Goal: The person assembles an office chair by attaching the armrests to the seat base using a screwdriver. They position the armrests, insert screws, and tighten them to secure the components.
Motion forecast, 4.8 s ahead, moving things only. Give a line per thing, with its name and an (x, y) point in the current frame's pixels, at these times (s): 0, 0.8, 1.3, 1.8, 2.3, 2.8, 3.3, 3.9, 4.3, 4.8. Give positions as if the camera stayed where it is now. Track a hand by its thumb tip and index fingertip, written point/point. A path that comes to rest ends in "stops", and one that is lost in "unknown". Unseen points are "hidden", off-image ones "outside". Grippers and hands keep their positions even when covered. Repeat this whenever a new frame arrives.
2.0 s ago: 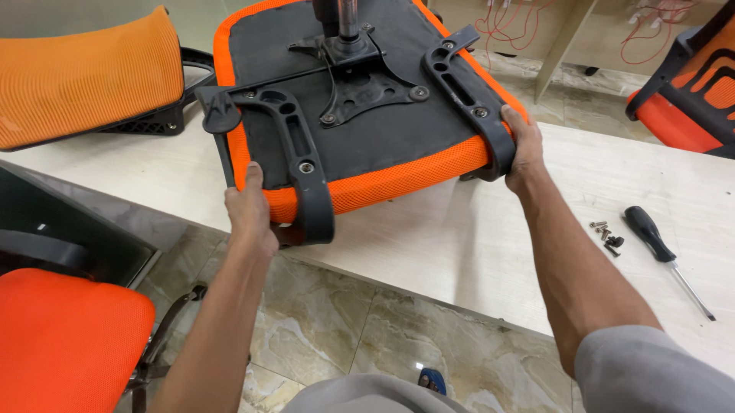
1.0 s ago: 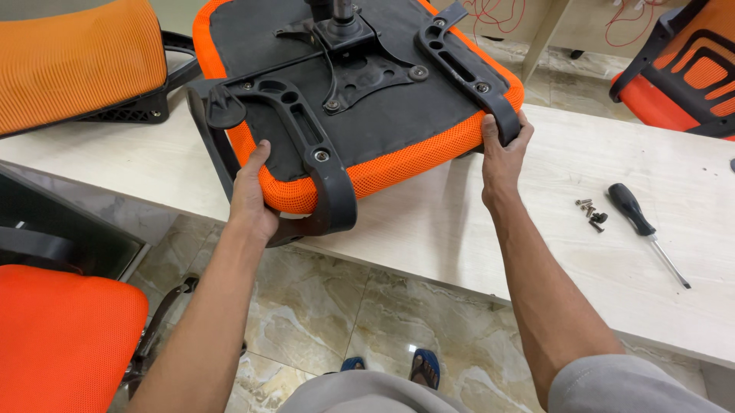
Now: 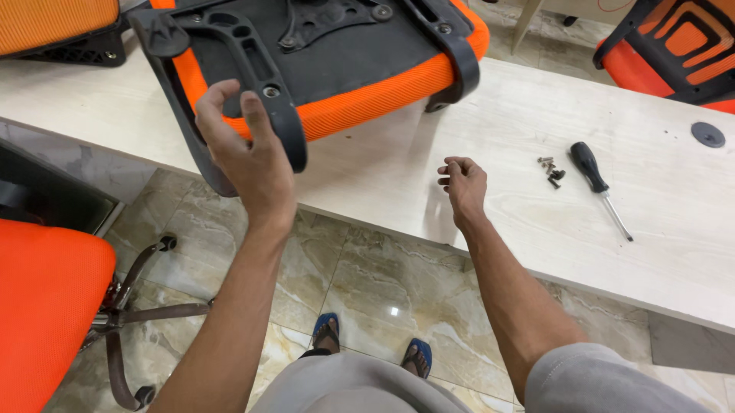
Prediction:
screw with black washer: (558, 174) (558, 174) (549, 183) (483, 178) (409, 188) (261, 87) outside outside outside outside
left hand: (253, 99)/(242, 93) (503, 218)/(489, 202) (488, 219)/(471, 208) (470, 188)/(460, 185) (404, 189)/(403, 187) (246, 101)/(255, 95) (124, 21)/(130, 13) outside outside outside
right hand: (453, 165)/(445, 163) (552, 182)/(567, 172) (545, 183)/(552, 179) (487, 183)/(485, 170) (414, 196)/(412, 177) (269, 99)/(268, 74) outside outside outside outside

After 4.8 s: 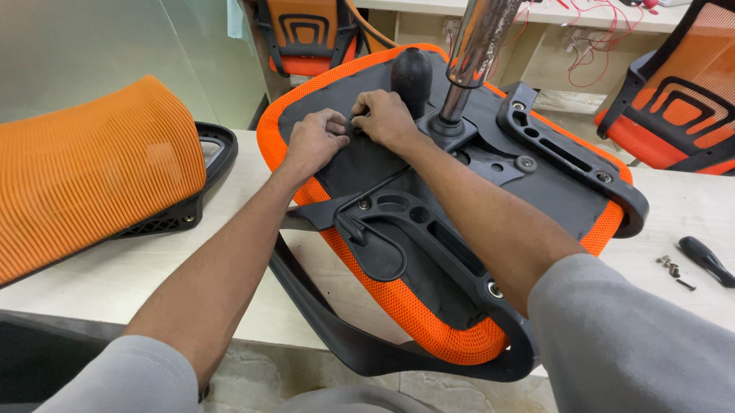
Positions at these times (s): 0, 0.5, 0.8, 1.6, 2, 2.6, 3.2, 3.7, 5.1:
left hand: (345, 141)/(342, 122) (343, 125)/(347, 106) (338, 122)/(346, 104) (338, 120)/(343, 104) (337, 118)/(343, 105) (329, 113)/(335, 101) stops

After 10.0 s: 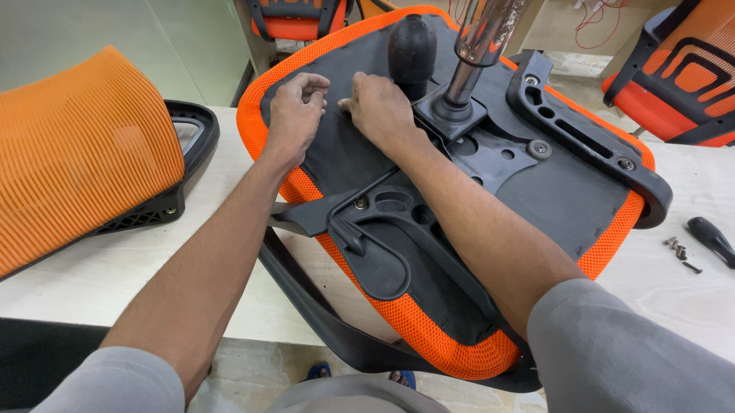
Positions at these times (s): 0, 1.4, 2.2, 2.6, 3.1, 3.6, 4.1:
right hand: (342, 103)/(361, 99) (348, 105)/(355, 101) (341, 113)/(352, 103) (337, 114)/(352, 93) (342, 114)/(345, 96) (342, 111)/(344, 100) (346, 104)/(349, 95)

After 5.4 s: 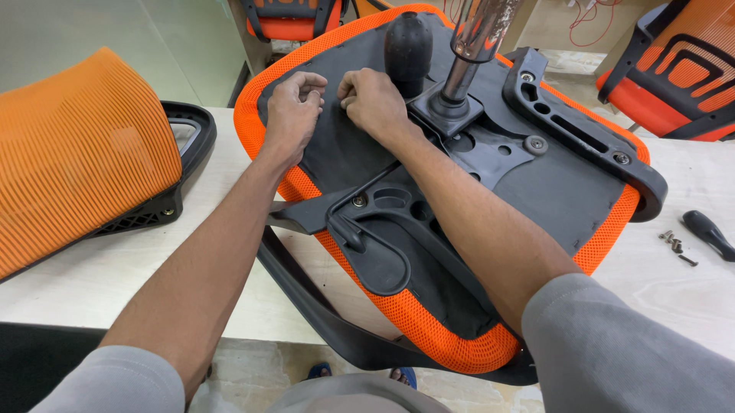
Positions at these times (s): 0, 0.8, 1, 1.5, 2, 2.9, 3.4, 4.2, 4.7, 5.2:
left hand: (318, 92)/(325, 83) (316, 91)/(325, 83) (317, 92)/(324, 84) (318, 95)/(325, 85) (316, 97)/(325, 86) (317, 95)/(326, 86) (318, 96)/(327, 88) (331, 137)/(331, 118) (330, 142)/(330, 124) (320, 133)/(320, 120)

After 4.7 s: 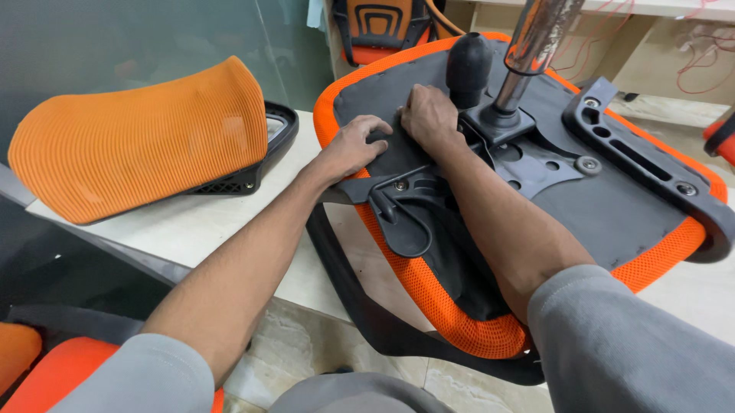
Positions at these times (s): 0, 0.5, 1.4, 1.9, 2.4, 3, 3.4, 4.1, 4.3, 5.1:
black-handled screwdriver: (694, 232) (694, 232) (694, 232) (694, 232) (694, 232) outside outside (628, 213) (524, 168) (437, 54)
left hand: (386, 146)/(389, 131) (378, 138)/(380, 128) (579, 184)/(589, 178) outside outside outside outside outside (676, 293)/(660, 274) (403, 124)/(402, 117)
right hand: (400, 110)/(413, 106) (403, 114)/(416, 113) (611, 208)/(592, 198) outside outside outside outside outside (681, 248)/(658, 242) (467, 54)/(468, 48)

